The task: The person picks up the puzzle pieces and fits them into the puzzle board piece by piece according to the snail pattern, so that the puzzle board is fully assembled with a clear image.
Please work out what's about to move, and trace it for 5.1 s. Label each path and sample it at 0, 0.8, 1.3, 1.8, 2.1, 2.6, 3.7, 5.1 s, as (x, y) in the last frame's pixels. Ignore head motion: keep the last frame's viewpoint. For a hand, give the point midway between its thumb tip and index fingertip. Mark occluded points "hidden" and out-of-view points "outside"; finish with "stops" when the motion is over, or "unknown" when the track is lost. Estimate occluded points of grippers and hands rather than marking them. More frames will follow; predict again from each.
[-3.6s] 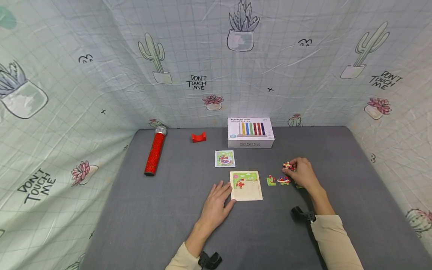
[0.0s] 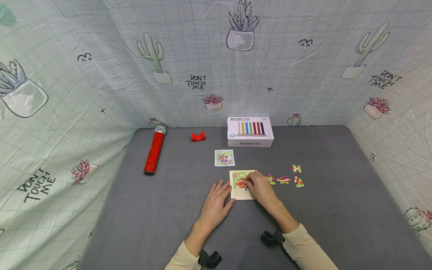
green and cream puzzle piece with red tab: (296, 168) (296, 168) (296, 168) (296, 168) (296, 168) (296, 168) (296, 167) (265, 175)
right hand: (243, 183) (254, 177) (267, 172) (283, 168) (292, 166) (300, 168) (301, 168) (268, 175)

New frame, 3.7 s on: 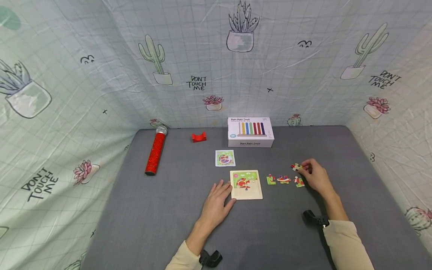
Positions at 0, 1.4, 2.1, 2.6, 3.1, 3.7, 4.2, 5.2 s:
green and cream puzzle piece with red tab: (296, 167) (265, 175) (255, 182) stops
right hand: (301, 168) (269, 175) (257, 181) (255, 183) (252, 185) (252, 185) (259, 181) (271, 181)

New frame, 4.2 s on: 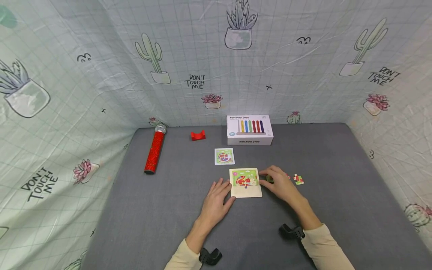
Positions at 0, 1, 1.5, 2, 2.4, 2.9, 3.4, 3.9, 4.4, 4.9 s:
mostly green corner puzzle piece: (270, 178) (270, 178) (271, 178) (270, 177) (265, 179) (252, 184) (243, 187) (238, 189) stops
right hand: (258, 179) (270, 178) (271, 179) (271, 177) (266, 177) (252, 182) (242, 185) (238, 188) stops

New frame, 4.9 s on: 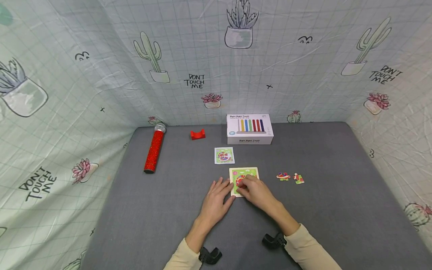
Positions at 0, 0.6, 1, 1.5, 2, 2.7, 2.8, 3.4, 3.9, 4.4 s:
right hand: (238, 190) (237, 189) (237, 190) (238, 188) (253, 181) (273, 176) (275, 176) (283, 177) stops

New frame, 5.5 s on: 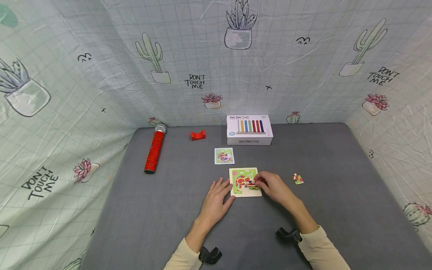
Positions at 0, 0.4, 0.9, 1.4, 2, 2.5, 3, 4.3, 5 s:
red and purple puzzle piece: (253, 185) (247, 188) stops
right hand: (253, 183) (247, 186) (245, 189) (245, 190) (251, 185) (264, 179) (281, 176) (294, 177) (296, 177)

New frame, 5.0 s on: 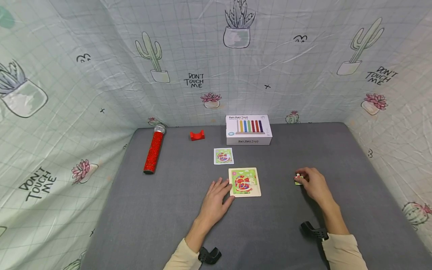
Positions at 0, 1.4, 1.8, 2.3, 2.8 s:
green corner puzzle piece with red and white patch: (298, 179) (263, 184) (256, 187) (254, 189) (254, 190)
right hand: (296, 176) (264, 183) (257, 185) (254, 187) (253, 189)

